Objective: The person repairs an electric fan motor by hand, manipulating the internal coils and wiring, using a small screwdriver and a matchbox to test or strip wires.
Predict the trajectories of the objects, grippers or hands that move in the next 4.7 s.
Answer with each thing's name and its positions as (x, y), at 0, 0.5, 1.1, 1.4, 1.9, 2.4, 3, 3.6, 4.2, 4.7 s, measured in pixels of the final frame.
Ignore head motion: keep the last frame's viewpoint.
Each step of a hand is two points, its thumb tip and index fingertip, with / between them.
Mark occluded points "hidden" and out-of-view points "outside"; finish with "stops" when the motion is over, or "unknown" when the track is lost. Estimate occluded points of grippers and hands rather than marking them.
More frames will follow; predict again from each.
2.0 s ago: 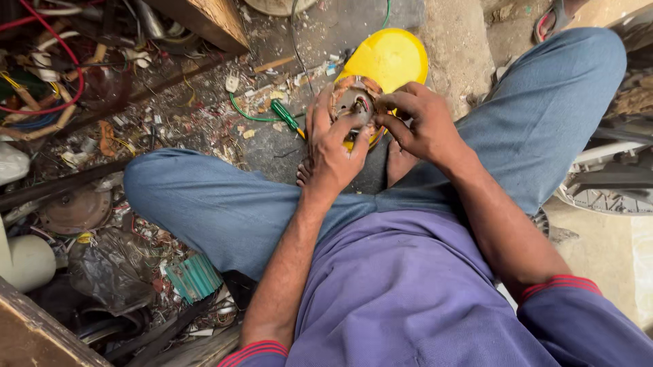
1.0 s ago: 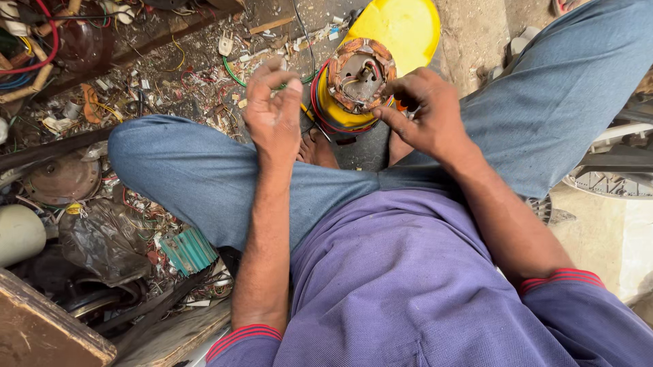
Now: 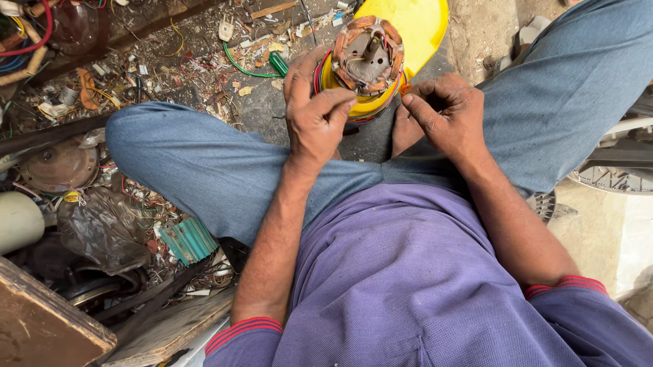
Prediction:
fan motor stator with copper coils: (368, 56) (377, 37) (358, 74) (360, 82) (364, 70) stops
left hand: (352, 102)/(350, 99) (375, 64)/(357, 28) (366, 120)/(357, 92) (362, 116)/(356, 107) (343, 108)/(336, 101) (377, 99)/(371, 89) (323, 76)/(305, 49) (239, 28)/(221, 17) (204, 24)/(181, 5) outside
right hand: (408, 100)/(414, 95) (382, 10)/outside (362, 87)/(359, 65) (368, 75)/(360, 65) (419, 75)/(425, 62) (395, 85)/(396, 71) (416, 73)/(419, 57) (485, 111)/(492, 102) unknown

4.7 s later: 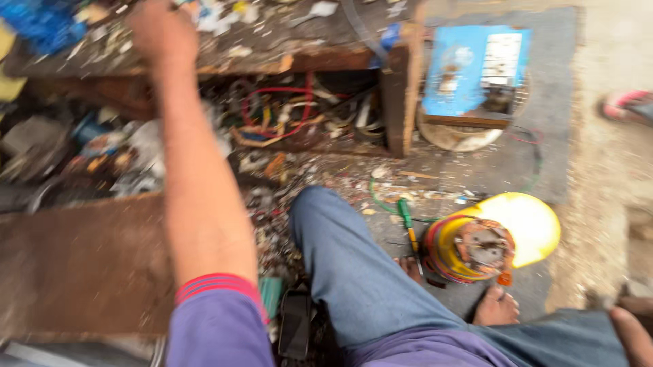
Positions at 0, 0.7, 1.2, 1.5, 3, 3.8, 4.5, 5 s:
orange and white matchbox: hidden (485, 278) (507, 299) (511, 303) (508, 304) hidden hidden hidden
left hand: (187, 17)/(171, 14) (479, 266)/(482, 259) (488, 308)/(492, 291) (508, 320)/(510, 304) (502, 322)/(500, 309) (440, 231)/(439, 224) (380, 212)/(381, 201) (386, 242)/(387, 227)
right hand: (594, 339)/(599, 336) (517, 312)/(533, 286) (527, 300)/(522, 298) (534, 299)/(512, 290) (533, 316)/(504, 285) outside outside/(579, 363) outside

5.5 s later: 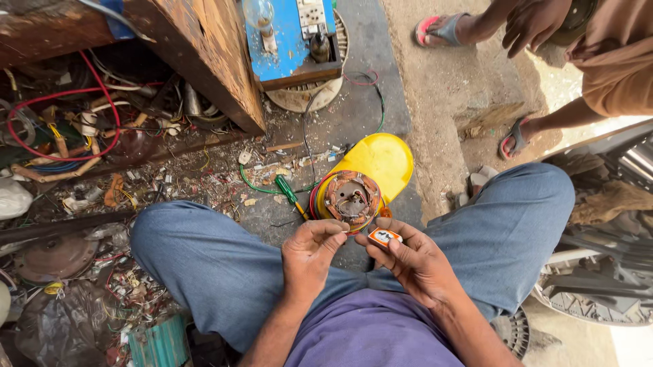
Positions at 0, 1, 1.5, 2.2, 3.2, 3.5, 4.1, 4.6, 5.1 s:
orange and white matchbox: (385, 240) (373, 190) (364, 197) (363, 197) (362, 197) (362, 197) (363, 198) (369, 197) (372, 196)
matchstick: (351, 234) (345, 208) (348, 206) (348, 208) (347, 206) (348, 205) (348, 207) (351, 201) (354, 198)
left hand: (341, 236)/(339, 231) (339, 205)/(340, 199) (340, 207)/(341, 199) (342, 206)/(342, 200) (339, 204)/(340, 199) (341, 204)/(340, 199) (341, 205)/(341, 198) (345, 202)/(343, 197) (350, 200)/(348, 194)
right hand: (393, 240)/(379, 225) (387, 194)/(377, 185) (376, 202)/(368, 190) (373, 201)/(365, 189) (373, 201)/(364, 189) (373, 201)/(364, 189) (375, 201)/(365, 189) (382, 199)/(369, 187) (386, 197)/(374, 186)

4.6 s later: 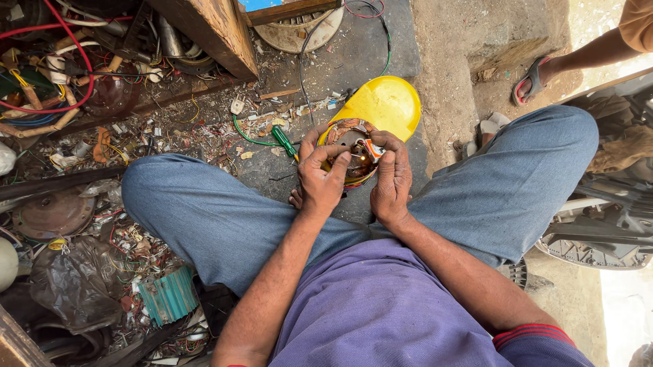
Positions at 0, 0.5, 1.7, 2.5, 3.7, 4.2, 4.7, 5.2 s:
orange and white matchbox: (374, 151) (379, 149) (381, 150) (382, 150) (394, 149) (419, 157) (383, 181) (354, 201)
left hand: (348, 157)/(346, 151) (353, 154)/(351, 147) (355, 156)/(353, 149) (353, 157)/(352, 151) (345, 161)/(343, 155) (289, 120)/(285, 107) (311, 138)/(310, 129) (355, 165)/(352, 158)
right hand: (390, 154)/(375, 140) (394, 152)/(380, 138) (396, 152)/(381, 139) (398, 151)/(384, 137) (418, 147)/(401, 137) (431, 149)/(428, 141) (387, 178)/(392, 170) (378, 155)/(380, 145)

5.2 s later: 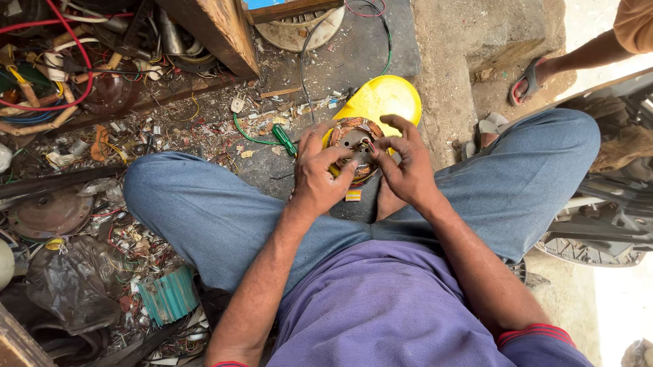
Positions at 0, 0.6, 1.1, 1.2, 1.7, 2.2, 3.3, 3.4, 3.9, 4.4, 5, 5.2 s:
green and black test lead with white plug: (253, 141) (253, 141) (253, 141) (253, 141) (253, 141) (253, 141) (356, 94) (366, 79) (357, 96) (379, 66) (382, 76) (365, 69)
left hand: (353, 163)/(350, 156) (300, 126)/(297, 120) (259, 122)/(250, 117) (281, 130)/(269, 120) (305, 179)/(301, 176) (311, 180)/(306, 172) (252, 113)/(232, 102) (249, 118)/(227, 110) (275, 103)/(271, 93) outside outside outside
right hand: (376, 153)/(378, 143) (399, 140)/(402, 135) (388, 144)/(387, 139) (394, 144)/(391, 138) (405, 144)/(409, 133) (336, 187)/(330, 158) (527, 121)/(502, 118) (527, 129)/(503, 126) (506, 129)/(486, 128) (484, 132)/(463, 131) (477, 132)/(457, 132) (460, 132)/(440, 132)

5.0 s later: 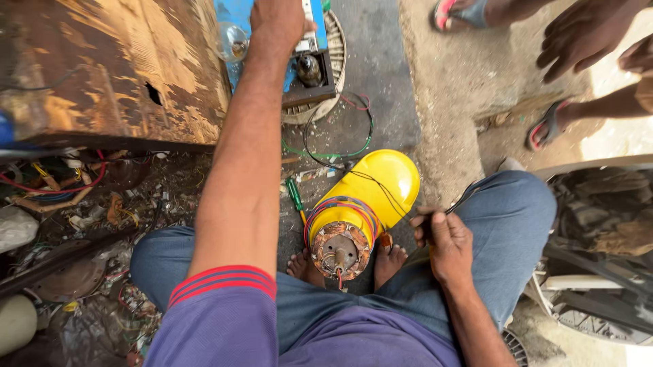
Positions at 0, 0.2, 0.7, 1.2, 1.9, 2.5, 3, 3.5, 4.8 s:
green and black test lead with white plug: (342, 167) (325, 163) (317, 182) (291, 194) (305, 209) (354, 203) (354, 203) (352, 203) (349, 201)
left hand: (304, 15)/(290, 1) (302, 55)/(288, 33) (377, 245)/(379, 236) (346, 250)/(346, 245) (261, 253)/(260, 244) (290, 262)/(287, 261) stops
right hand: (437, 214)/(421, 211) (418, 218)/(402, 213) (376, 243)/(369, 249) (374, 245)/(368, 245) (385, 266)/(380, 250) (371, 241)/(377, 234) (371, 239)/(376, 232) (371, 243)/(377, 234) (372, 234)/(379, 230)

